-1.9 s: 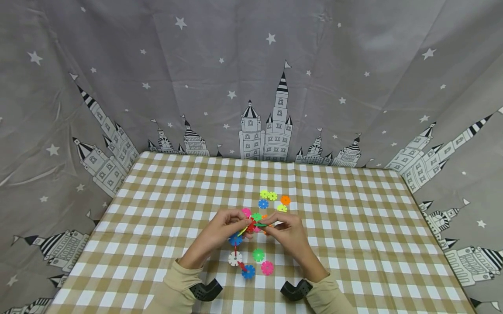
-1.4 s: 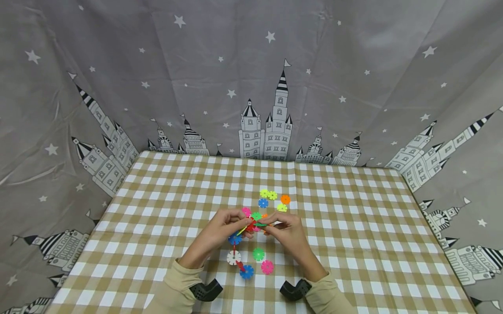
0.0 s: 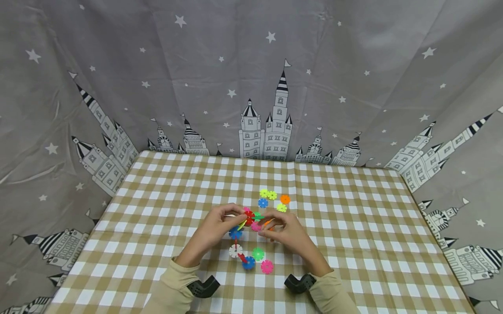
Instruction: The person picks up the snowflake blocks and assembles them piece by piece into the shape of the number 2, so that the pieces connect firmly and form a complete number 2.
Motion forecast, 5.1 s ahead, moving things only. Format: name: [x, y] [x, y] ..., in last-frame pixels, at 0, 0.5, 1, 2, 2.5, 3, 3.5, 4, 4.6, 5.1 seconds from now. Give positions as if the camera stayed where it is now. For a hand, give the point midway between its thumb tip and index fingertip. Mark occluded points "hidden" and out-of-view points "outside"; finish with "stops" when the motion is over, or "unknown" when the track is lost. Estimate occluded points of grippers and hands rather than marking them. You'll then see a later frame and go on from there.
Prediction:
light green snowflake block: [258, 254] [258, 254] [258, 244] [267, 218] [265, 220] [266, 218] [264, 221] stops
right hand: [248, 226] [248, 253] [249, 244] [257, 215] [254, 217] [257, 213] [254, 216] [255, 219] [255, 220] [256, 214]

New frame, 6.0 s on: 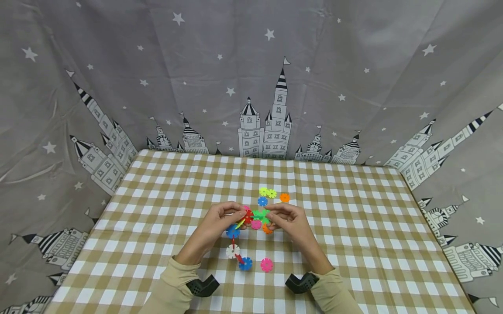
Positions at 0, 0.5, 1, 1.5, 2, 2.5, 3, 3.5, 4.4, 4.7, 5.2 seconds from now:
multicolored snowflake block chain: [233, 233] [234, 234] [230, 233] [229, 232] [229, 231] [228, 232] [227, 232] [228, 237] [227, 253] [228, 253] [223, 246]
light green snowflake block: [264, 216] [264, 215] [262, 215] [261, 213] [261, 213] [260, 213] [259, 213] [259, 215] [253, 230] [252, 228] [244, 218]
orange snowflake block: [268, 228] [268, 228] [268, 228] [267, 226] [268, 225] [271, 214] [271, 212] [270, 215] [262, 225] [264, 219] [251, 210]
left hand: [237, 210] [238, 210] [235, 210] [234, 209] [234, 209] [233, 209] [233, 208] [236, 212] [247, 226] [244, 222] [235, 212]
right hand: [257, 211] [257, 211] [257, 214] [258, 226] [259, 223] [263, 215] [264, 213] [261, 216] [254, 225] [253, 219] [251, 243]

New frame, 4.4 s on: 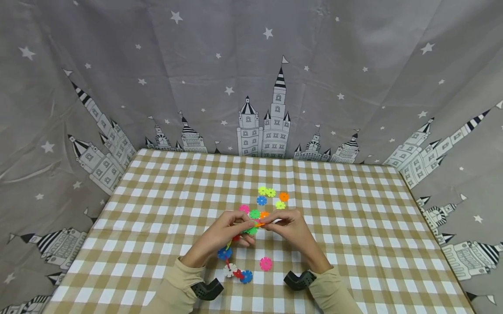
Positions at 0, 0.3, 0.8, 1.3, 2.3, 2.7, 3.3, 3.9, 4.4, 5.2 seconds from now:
multicolored snowflake block chain: [226, 252] [227, 252] [222, 245] [222, 245] [225, 245] [227, 246] [225, 246] [225, 245] [221, 241] [221, 241]
light green snowflake block: [251, 229] [251, 227] [243, 217] [242, 217] [245, 221] [249, 223] [248, 224] [248, 224] [241, 219] [241, 219]
orange snowflake block: [261, 224] [263, 218] [250, 209] [250, 208] [252, 212] [256, 216] [256, 218] [255, 217] [248, 211] [248, 211]
pink snowflake block: [266, 263] [266, 263] [266, 263] [265, 262] [265, 221] [267, 210] [265, 211] [262, 211] [257, 204] [257, 205]
left hand: [246, 225] [243, 221] [233, 211] [233, 210] [237, 215] [242, 218] [240, 220] [239, 218] [234, 214] [234, 214]
right hand: [253, 224] [251, 218] [250, 242] [255, 262] [254, 218] [259, 206] [258, 211] [255, 207] [257, 209] [255, 216]

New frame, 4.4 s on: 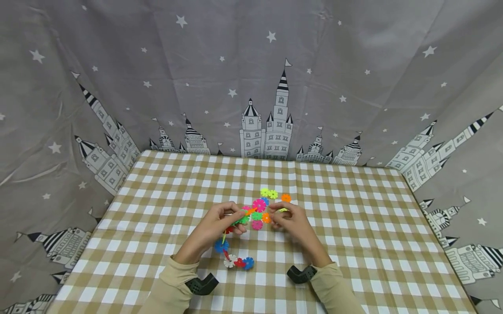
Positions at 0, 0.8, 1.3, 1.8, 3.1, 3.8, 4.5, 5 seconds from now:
multicolored snowflake block chain: [223, 242] [223, 241] [222, 242] [223, 244] [221, 245] [225, 244] [223, 259] [223, 254]
light green snowflake block: [244, 220] [244, 220] [243, 222] [247, 226] [246, 228] [248, 229] [238, 244] [236, 238]
orange snowflake block: [251, 212] [251, 212] [251, 213] [255, 219] [255, 222] [256, 222] [245, 237] [242, 230]
pink snowflake block: [259, 205] [260, 206] [260, 208] [264, 215] [264, 218] [267, 218] [254, 232] [250, 225]
orange snowflake block: [266, 217] [268, 218] [275, 210] [276, 211] [275, 216] [277, 215] [263, 226] [258, 217]
left hand: [236, 215] [237, 215] [236, 217] [240, 221] [240, 223] [242, 223] [246, 227] [241, 217]
right hand: [259, 211] [257, 218] [267, 210] [268, 211] [265, 216] [267, 215] [253, 225] [253, 223]

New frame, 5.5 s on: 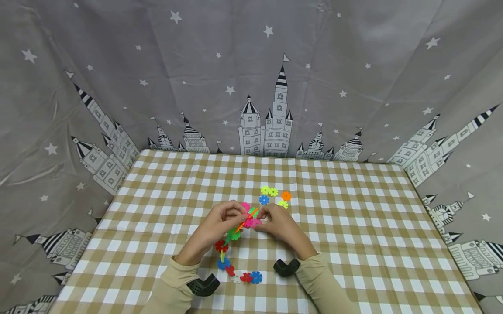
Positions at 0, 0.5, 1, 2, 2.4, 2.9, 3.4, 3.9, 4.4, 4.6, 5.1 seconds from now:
multicolored snowflake block chain: [222, 251] [222, 251] [223, 251] [221, 250] [221, 250] [219, 251] [219, 251] [222, 245] [227, 227] [229, 217] [233, 212]
light green snowflake block: [234, 235] [234, 234] [234, 235] [235, 235] [235, 235] [234, 235] [235, 236] [235, 229] [243, 221] [246, 221] [240, 227]
orange snowflake block: [240, 227] [241, 227] [241, 227] [242, 228] [241, 228] [241, 228] [241, 229] [242, 224] [252, 218] [254, 223] [242, 235]
pink snowflake block: [248, 222] [248, 221] [249, 222] [250, 223] [250, 223] [249, 223] [250, 224] [250, 219] [261, 216] [263, 225] [245, 244]
orange snowflake block: [255, 214] [255, 213] [256, 212] [256, 214] [256, 214] [256, 215] [255, 216] [258, 214] [269, 214] [270, 230] [248, 252]
pink snowflake block: [257, 223] [257, 221] [268, 203] [265, 206] [264, 207] [263, 208] [263, 210] [265, 209] [277, 213] [278, 233] [250, 261]
left hand: [238, 215] [238, 214] [240, 215] [241, 216] [242, 217] [242, 216] [243, 216] [235, 221] [218, 231] [215, 221] [219, 208]
right hand: [247, 223] [247, 220] [260, 200] [256, 203] [255, 204] [254, 205] [254, 206] [256, 205] [268, 210] [267, 226] [241, 256]

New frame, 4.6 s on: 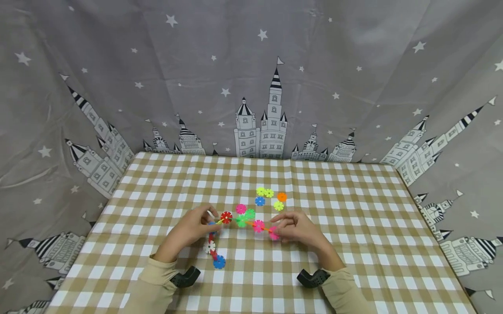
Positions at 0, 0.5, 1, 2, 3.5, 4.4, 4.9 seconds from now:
multicolored snowflake block chain: [226, 218] [230, 213] [233, 212] [233, 212] [232, 207] stops
light green snowflake block: [242, 222] [236, 228] [234, 227] [234, 227] [233, 221] stops
orange snowflake block: [250, 223] [238, 236] [233, 236] [233, 236] [233, 228] stops
pink snowflake block: [259, 226] [241, 244] [232, 246] [233, 244] [233, 236] stops
orange snowflake block: [266, 230] [244, 253] [230, 255] [233, 254] [232, 246] stops
pink snowflake block: [274, 233] [247, 262] [230, 265] [232, 263] [232, 255] stops
light green snowflake block: [250, 214] [250, 214] [250, 214] [250, 214] [240, 245] [237, 248] [236, 247]
left hand: [211, 222] [215, 209] [221, 207] [219, 235] [221, 253] stops
right hand: [263, 226] [238, 256] [226, 261] [243, 219] [234, 241] [229, 248] [234, 229]

